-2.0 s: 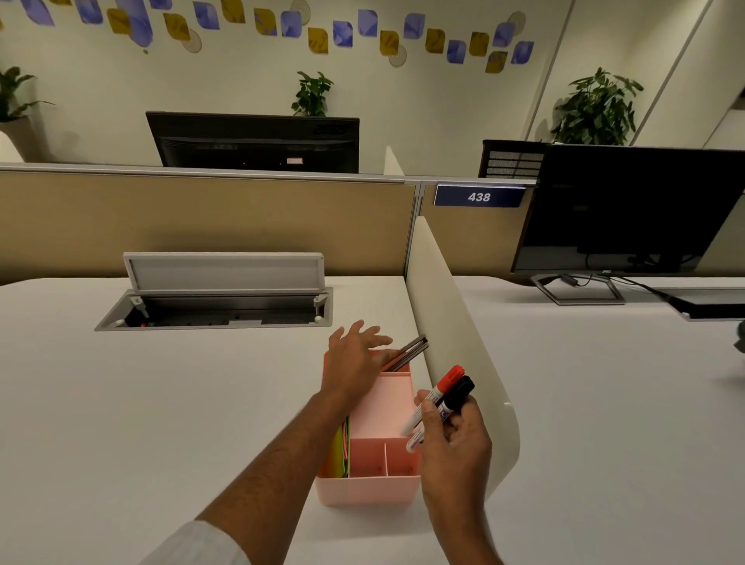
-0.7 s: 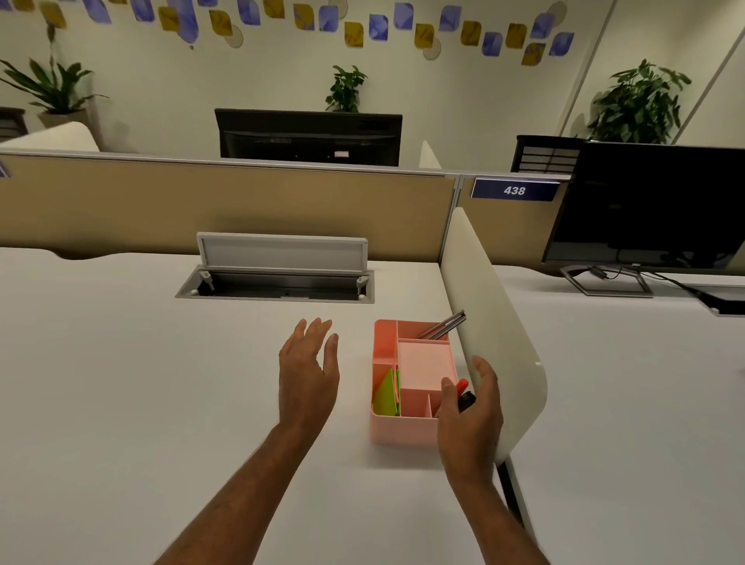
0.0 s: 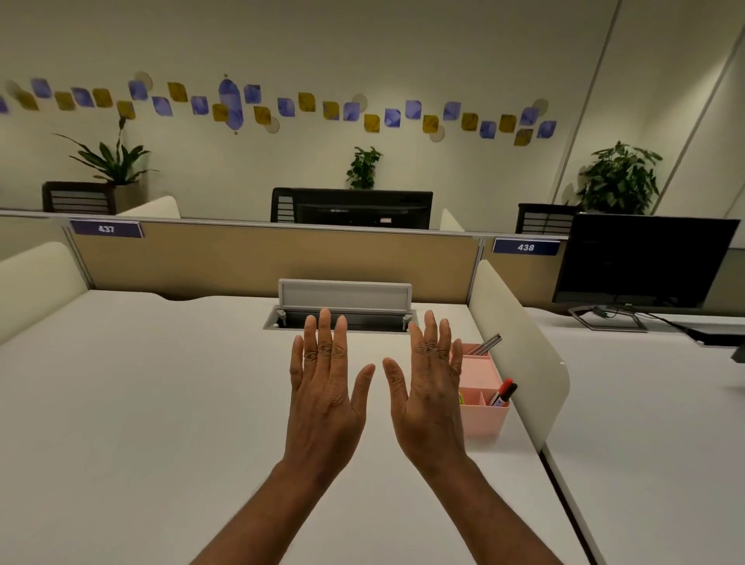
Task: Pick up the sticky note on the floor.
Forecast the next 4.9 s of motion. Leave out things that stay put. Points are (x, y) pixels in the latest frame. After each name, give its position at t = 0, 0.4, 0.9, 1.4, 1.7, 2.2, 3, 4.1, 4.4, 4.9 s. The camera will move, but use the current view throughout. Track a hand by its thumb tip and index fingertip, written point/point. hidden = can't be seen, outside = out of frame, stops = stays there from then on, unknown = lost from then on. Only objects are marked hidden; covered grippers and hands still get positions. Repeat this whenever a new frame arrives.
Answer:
left hand: (368, 367)/(336, 321) (320, 470)/(276, 398) outside outside outside outside outside outside outside outside
right hand: (388, 362)/(417, 321) (348, 455)/(388, 385) outside outside outside outside outside outside outside outside

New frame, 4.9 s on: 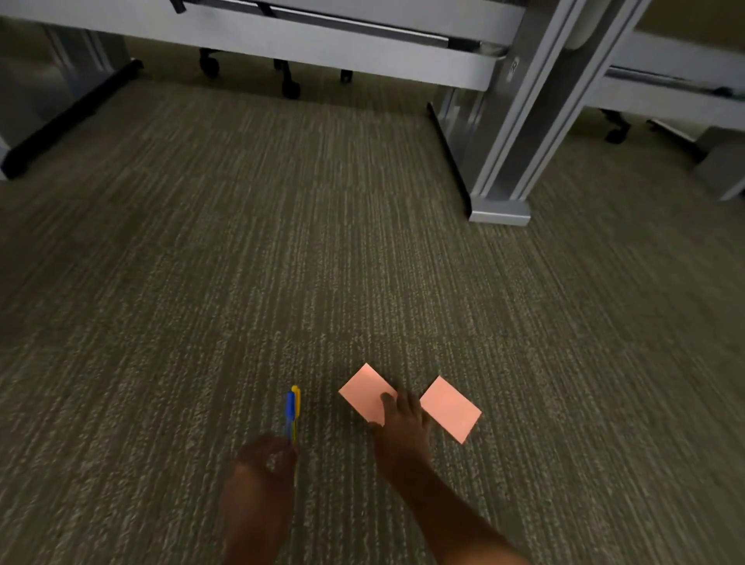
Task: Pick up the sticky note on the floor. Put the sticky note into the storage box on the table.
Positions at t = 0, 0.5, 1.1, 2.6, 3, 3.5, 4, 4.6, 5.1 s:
blue and yellow pens: (292, 424) (323, 397) (332, 390) (327, 401) (323, 405) (328, 355) hidden hidden hidden
pink sticky note: (369, 394) (371, 396) (440, 395) (433, 394) (426, 392) (386, 357) outside hidden hidden
pink sticky note: (451, 409) (451, 409) (467, 392) (451, 417) (437, 419) (408, 390) outside hidden hidden
left hand: (291, 455)/(291, 447) (325, 417)/(329, 405) (330, 414)/(336, 414) (327, 424)/(333, 425) (326, 425)/(331, 425) (337, 385)/(346, 384) outside unknown
right hand: (374, 419)/(385, 391) (386, 407)/(396, 383) (461, 409)/(471, 396) (466, 408)/(464, 389) (436, 409)/(445, 401) (409, 381)/(418, 370) outside unknown

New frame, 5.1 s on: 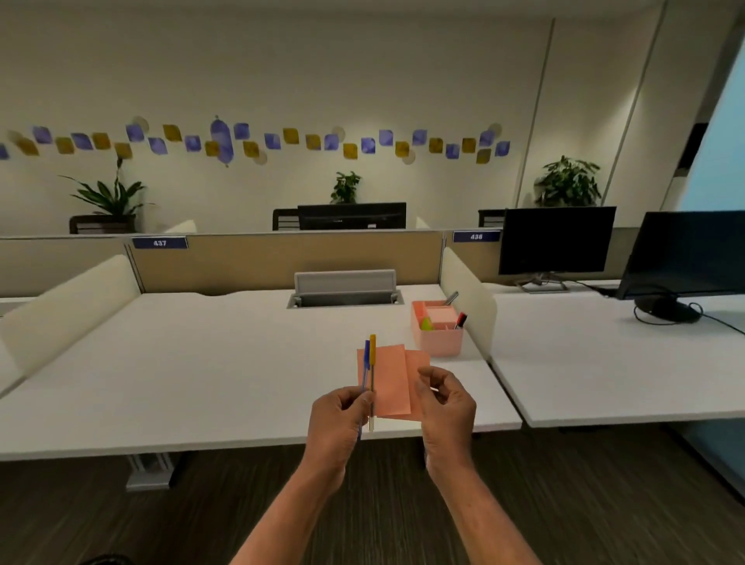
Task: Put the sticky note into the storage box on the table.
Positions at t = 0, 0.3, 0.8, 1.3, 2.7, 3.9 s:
blue and yellow pens: (369, 380) (394, 352) (395, 321) (400, 297) (398, 292) (420, 304)
pink sticky note: (385, 381) (407, 351) (399, 321) (417, 306) (423, 311) (424, 318)
pink sticky note: (413, 386) (418, 366) (411, 319) (419, 308) (425, 312) (425, 318)
left hand: (370, 391)/(377, 389) (393, 359)/(401, 361) (393, 323)/(400, 327) (398, 300)/(404, 302) (402, 293)/(401, 294) (419, 298)/(414, 299)
right hand: (419, 374)/(420, 366) (428, 346)/(429, 339) (413, 315)/(415, 303) (424, 305)/(422, 308) (424, 315)/(430, 320) (426, 321)/(432, 320)

